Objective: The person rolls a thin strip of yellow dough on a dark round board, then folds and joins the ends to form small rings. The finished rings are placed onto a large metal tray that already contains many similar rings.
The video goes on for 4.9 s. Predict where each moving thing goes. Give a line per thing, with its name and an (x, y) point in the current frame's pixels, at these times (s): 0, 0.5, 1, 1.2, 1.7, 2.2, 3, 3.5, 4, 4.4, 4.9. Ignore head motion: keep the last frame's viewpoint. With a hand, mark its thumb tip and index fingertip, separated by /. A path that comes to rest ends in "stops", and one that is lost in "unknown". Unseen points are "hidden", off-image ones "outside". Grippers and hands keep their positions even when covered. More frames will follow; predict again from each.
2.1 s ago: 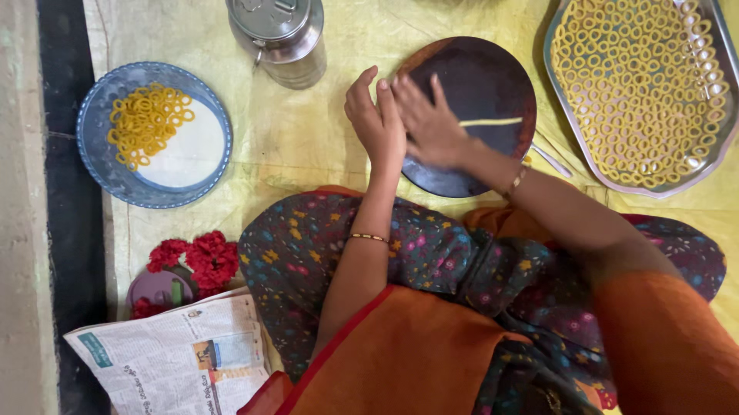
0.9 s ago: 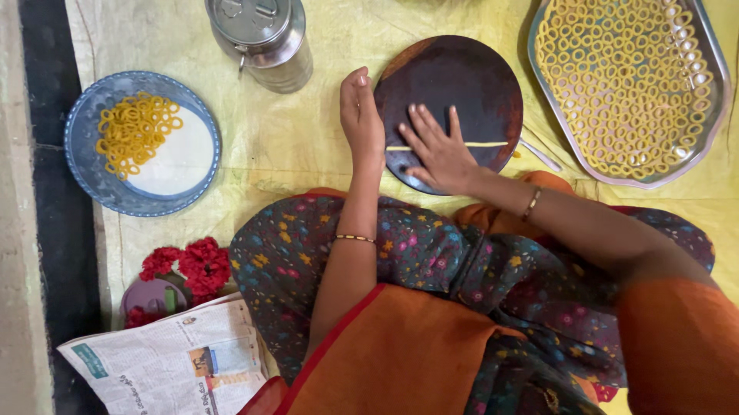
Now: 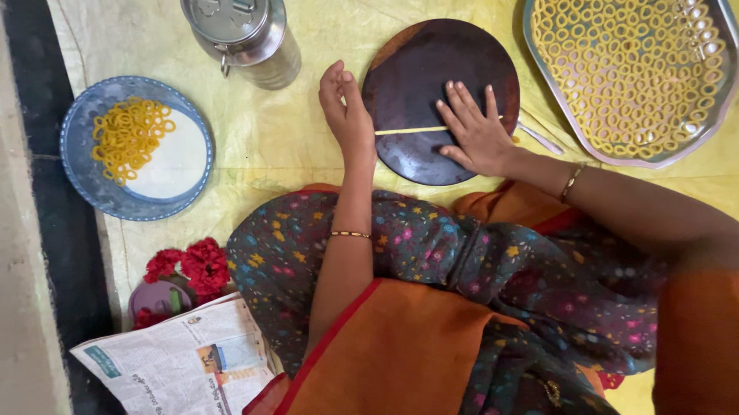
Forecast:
thin yellow dough strip: (439, 128) (438, 88) (438, 135) (435, 128) (448, 87) (439, 89) (440, 101) (432, 75) (447, 105) (439, 78) (438, 113)
left hand: (347, 77)/(343, 65) (340, 75)/(340, 63) (342, 80)/(344, 69) (347, 81)/(346, 71) (403, 100)/(394, 91) (472, 124)/(464, 89) (523, 131)/(537, 79) (512, 68)/(514, 16) (489, 127)/(492, 71) (480, 54)/outside (496, 166)/(481, 109)
right hand: (439, 150)/(441, 101) (451, 41)/outside (449, 160)/(447, 113) (446, 110)/(452, 63) (567, 78)/(575, 72) (637, 23)/(614, 61) outside (677, 6)/outside (660, 5)/outside (645, 6)/(613, 1) (618, 8)/outside

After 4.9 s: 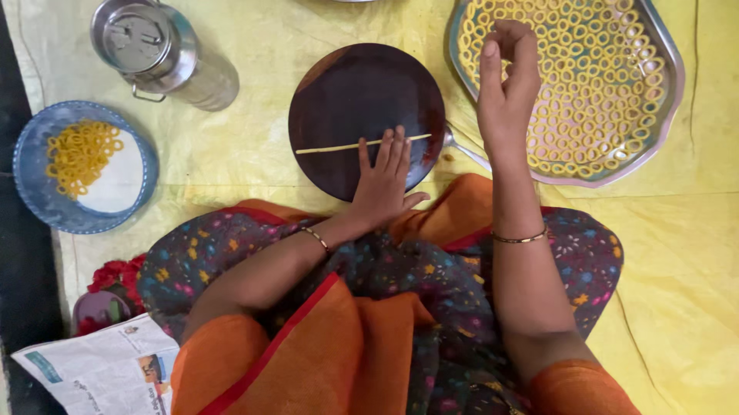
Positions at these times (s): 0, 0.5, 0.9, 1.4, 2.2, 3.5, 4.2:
thin yellow dough strip: (364, 144) (362, 138) (363, 138) (361, 137) (369, 123) (375, 157) (373, 159)
left hand: (428, 194)/(406, 137) (430, 167)/(403, 118) (433, 157)/(404, 108) (434, 153)/(404, 105) (397, 108)/(379, 56) (382, 175)/(378, 126) (362, 183)/(358, 132)
right hand: (490, 44)/(495, 27) (493, 46)/(506, 27) (490, 48)/(497, 35) (481, 50)/(490, 39) (472, 52)/(474, 49) (449, 66)/(430, 68) (443, 70)/(426, 72)

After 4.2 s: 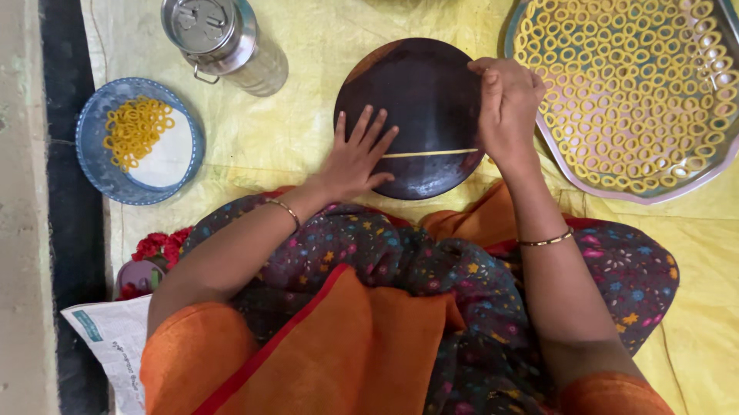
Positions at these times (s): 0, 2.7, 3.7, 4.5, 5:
thin yellow dough strip: (406, 154) (413, 121) (408, 111) (408, 111) (416, 143)
left hand: (393, 177)/(394, 126) (444, 88)/(423, 51) (491, 71)/(476, 35) (456, 69)/(437, 29) (460, 164)/(461, 112)
right hand: (492, 68)/(472, 69) (566, 63)/(569, 84) (563, 39)/(550, 47) (548, 45)/(531, 44) (541, 51)/(525, 48)

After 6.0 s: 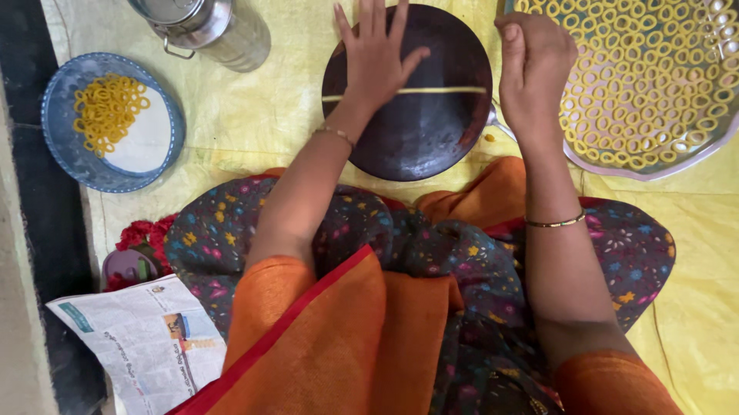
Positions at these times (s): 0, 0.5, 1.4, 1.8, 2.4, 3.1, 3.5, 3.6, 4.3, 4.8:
thin yellow dough strip: (403, 91) (405, 116) (408, 112) (407, 92) (410, 76) (415, 112) (411, 85) (413, 107) (411, 84) (411, 90)
left hand: (427, 55)/(403, 4) (438, 133)/(435, 76) (421, 120)/(421, 61) (403, 83)/(397, 25) (391, 37)/(367, 2) (390, 110)/(377, 50) (387, 83)/(378, 22) (392, 124)/(391, 63) (371, 60)/(355, 5) (368, 72)/(346, 16)
right hand: (512, 27)/(501, 24) (497, 33)/(488, 30) (483, 45)/(477, 44) (483, 47)/(478, 45) (485, 47)/(475, 47) (482, 48)/(475, 47) (483, 48)/(475, 47) (483, 48)/(475, 46) (484, 48)/(475, 40) (501, 37)/(488, 34)

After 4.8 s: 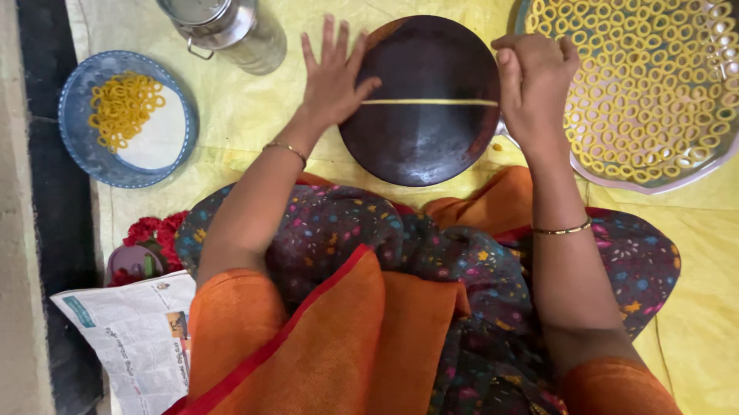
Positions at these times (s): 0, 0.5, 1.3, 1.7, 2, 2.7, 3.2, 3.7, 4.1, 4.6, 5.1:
thin yellow dough strip: (419, 101) (416, 96) (417, 95) (412, 85) (412, 85) (412, 85) (412, 85) (410, 84) (404, 80) (406, 84) (405, 90)
left hand: (380, 81)/(362, 27) (486, 92)/(481, 30) (528, 84)/(526, 28) (501, 112)/(511, 55) (304, 50)/(352, 21) (341, 112)/(363, 86) (390, 112)/(401, 107) (374, 101)/(378, 118) (404, 124)/(398, 109) (440, 77)/(402, 18) (535, 83)/(540, 27)
right hand: (510, 51)/(498, 48) (596, 10)/(614, 32) (693, 4)/outside (597, 39)/outside (348, 159)/(353, 112) (351, 172)/(358, 130) (444, 74)/(455, 46) (418, 86)/(412, 79) (409, 89)/(406, 76) (694, 20)/outside (736, 26)/outside

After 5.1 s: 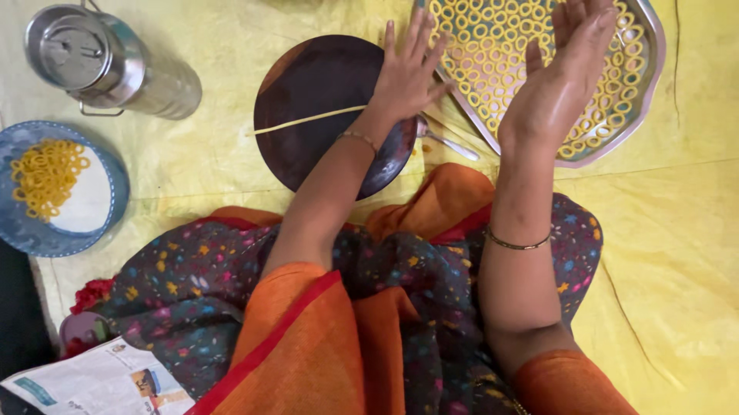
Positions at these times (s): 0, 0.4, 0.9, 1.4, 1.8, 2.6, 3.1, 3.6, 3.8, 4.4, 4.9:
thin yellow dough strip: (335, 113) (348, 126) (337, 115) (337, 108) (341, 112) (337, 116) (339, 117) (341, 124) (336, 117) (338, 114) (343, 131)
left hand: (457, 85)/(449, 31) (467, 119)/(470, 63) (401, 79)/(388, 52) (342, 100)/(334, 86) (411, 137)/(380, 94) (415, 139)/(388, 93) (419, 143)/(390, 98) (404, 147)/(372, 105) (391, 122)/(354, 77) (373, 122)/(333, 79) (378, 169)/(342, 126)
right hand: (602, 26)/outside (576, 23)/outside (532, 19)/(524, 11) (405, 93)/(409, 71) (445, 38)/(455, 22) (471, 24)/(487, 4) (478, 22)/(492, 5) (474, 22)/(485, 6) (473, 21)/(481, 6) (469, 21)/(475, 9) (462, 24)/(470, 10)

